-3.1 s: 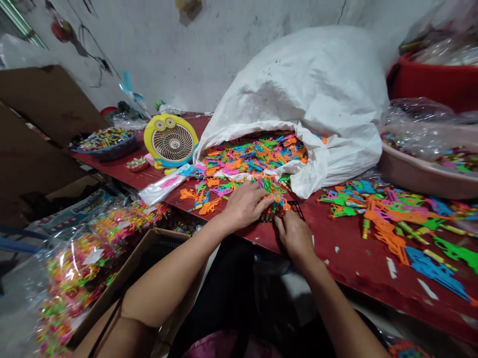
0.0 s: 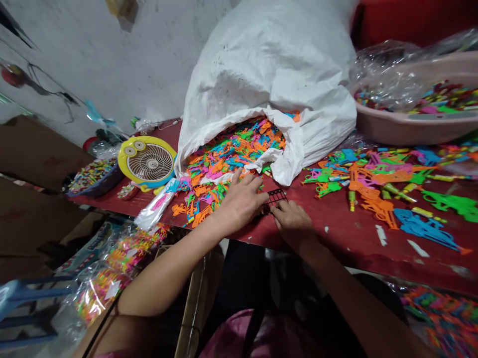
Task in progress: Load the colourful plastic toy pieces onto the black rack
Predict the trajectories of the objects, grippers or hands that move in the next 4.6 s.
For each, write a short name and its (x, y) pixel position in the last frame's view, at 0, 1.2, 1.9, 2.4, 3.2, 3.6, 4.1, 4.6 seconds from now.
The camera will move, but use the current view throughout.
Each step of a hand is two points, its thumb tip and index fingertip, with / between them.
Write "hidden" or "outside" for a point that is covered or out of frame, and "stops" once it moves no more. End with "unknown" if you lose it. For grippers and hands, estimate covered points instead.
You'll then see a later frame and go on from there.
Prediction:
black rack with toy pieces: (255, 202) (251, 205) (258, 206) (252, 206) (244, 207) (244, 207) (245, 205) (245, 202)
pink and orange toy gun bunch: (353, 183) (353, 183) (353, 183) (355, 181) (344, 179) (281, 204) (276, 205) (288, 210)
left hand: (266, 203)/(264, 201) (279, 243)/(282, 238) (257, 221)/(249, 225) (248, 220)/(243, 221) (238, 220)/(239, 208) (233, 224)/(233, 220) (243, 234)/(237, 216) (236, 232)/(238, 215)
right hand: (275, 214)/(272, 210) (278, 220)/(275, 215) (267, 253)/(259, 242) (340, 198)/(349, 198) (341, 204)/(346, 194) (273, 225)/(280, 219) (271, 223)/(277, 224) (269, 221)/(270, 221)

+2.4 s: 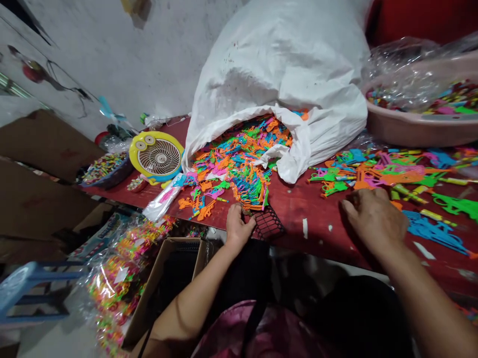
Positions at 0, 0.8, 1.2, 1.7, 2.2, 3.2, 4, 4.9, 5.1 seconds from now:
black rack with toy pieces: (256, 202) (248, 203) (249, 203) (250, 201) (249, 198) (249, 196) (247, 195) stops
pink and orange toy gun bunch: (361, 181) (351, 179) (285, 201) (280, 202) (291, 208) (273, 209) (257, 209) (248, 205) (248, 208)
left hand: (252, 216)/(247, 217) (242, 215)/(243, 203) (237, 219)/(237, 215) (246, 229)/(241, 212) (239, 226)/(242, 210) (238, 226)/(242, 212) (251, 209)/(248, 207) (250, 208)/(245, 209) (253, 209)/(247, 202)
right hand: (345, 198)/(355, 198) (346, 203)/(351, 194) (276, 220)/(284, 216) (275, 219)/(280, 220) (273, 217)/(274, 217) (257, 215)/(261, 212) (258, 212)/(262, 214) (264, 216)/(261, 214) (270, 217)/(265, 216)

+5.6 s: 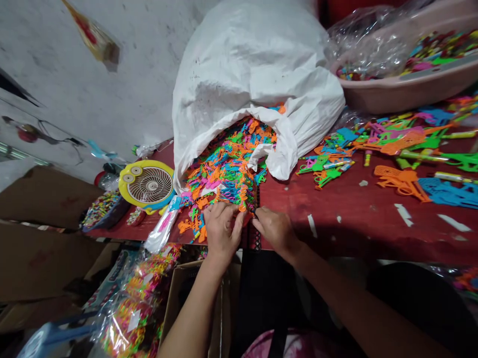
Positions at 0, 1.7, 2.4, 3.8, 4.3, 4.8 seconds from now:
black rack with toy pieces: (240, 202) (267, 209) (266, 204) (251, 208) stops
pink and orange toy gun bunch: (242, 209) (280, 202) (285, 203) hidden hidden hidden
left hand: (244, 211)/(243, 212) (270, 237)/(268, 232) (268, 231)/(267, 233) (253, 219)/(251, 221) (255, 219)/(250, 223) (248, 211)/(247, 213)
right hand: (255, 219)/(257, 220) (282, 206)/(281, 206) (288, 208)/(286, 211) (263, 225)/(267, 227) (264, 227)/(267, 229) (259, 224)/(264, 224)

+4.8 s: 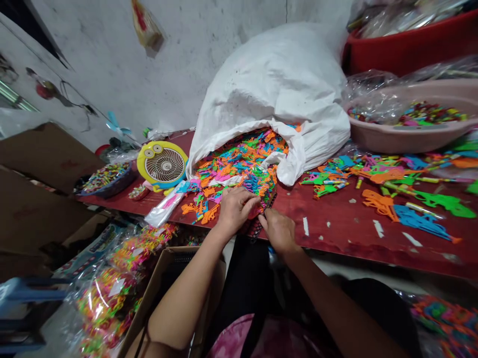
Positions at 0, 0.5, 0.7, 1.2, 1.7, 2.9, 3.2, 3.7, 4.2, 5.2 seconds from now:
black rack with toy pieces: (258, 199) (257, 197) (253, 200) (261, 203) (281, 204) (294, 200) (296, 202) (295, 211) (294, 212) (299, 210)
green and orange toy gun bunch: (326, 189) (326, 189) (326, 189) (326, 189) (326, 189) (368, 187) (358, 196) (369, 210) (343, 222) (325, 204)
left hand: (260, 198)/(258, 201) (253, 196)/(252, 197) (226, 203)/(228, 202) (249, 216)/(252, 214) (269, 222)/(268, 216) (284, 207)/(256, 177) (285, 209)/(266, 183) (291, 225)/(265, 208) (293, 228)/(265, 208) (278, 218)/(272, 200)
right hand: (261, 216)/(265, 217) (262, 216)/(265, 219) (262, 216)/(267, 219) (274, 214)/(275, 215) (321, 205)/(316, 200) (363, 195)/(372, 199) (347, 211)/(360, 217) (345, 222)/(360, 235) (323, 232)/(330, 246) (318, 230)/(316, 230)

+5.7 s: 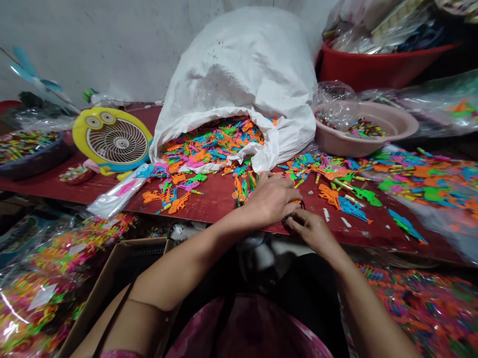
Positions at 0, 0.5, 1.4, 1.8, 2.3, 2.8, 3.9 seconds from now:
black rack with toy pieces: (265, 199) (263, 199) (248, 195) (248, 193) stops
orange toy gun: (329, 195) (329, 195) (329, 195) (329, 191) (316, 175) (277, 196) (273, 202)
left hand: (299, 203)/(299, 200) (298, 203)/(296, 203) (250, 215)/(242, 211) (244, 210)/(235, 201) (240, 208)/(236, 199) (239, 207)/(236, 197) (239, 213)/(237, 199)
right hand: (286, 219)/(286, 223) (284, 218)/(281, 220) (265, 234)/(258, 231) (335, 191)/(325, 186) (308, 187)/(306, 184) (277, 208)/(277, 210) (263, 207)/(258, 204)

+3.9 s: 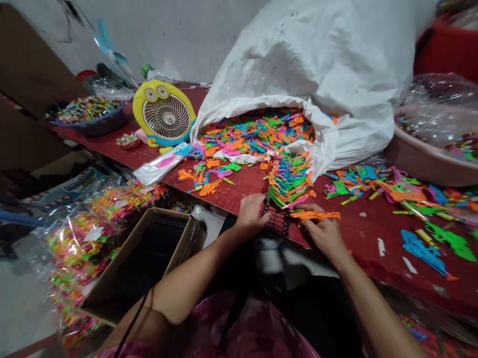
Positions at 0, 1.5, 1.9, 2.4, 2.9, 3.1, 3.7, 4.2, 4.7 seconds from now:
black rack with toy pieces: (285, 193) (286, 189) (286, 186) (285, 186) (283, 183) (280, 180) (276, 179) (276, 181) (277, 177)
orange toy gun: (315, 214) (295, 206) (296, 205) hidden hidden hidden (285, 189) (280, 195) (281, 193)
left hand: (270, 215)/(271, 199) (299, 210)/(291, 208) (298, 211)/(290, 208) (305, 200)/(296, 199) (299, 196)/(289, 198) (294, 198)/(287, 199) (288, 194)/(281, 194) stops
right hand: (302, 217)/(295, 211) (293, 214)/(292, 213) (290, 211)/(291, 210) (288, 208)/(287, 210) (287, 211)/(286, 210) (283, 207)/(283, 210) (278, 201)/(276, 202) (276, 203)/(276, 204) (277, 201)/(272, 202)

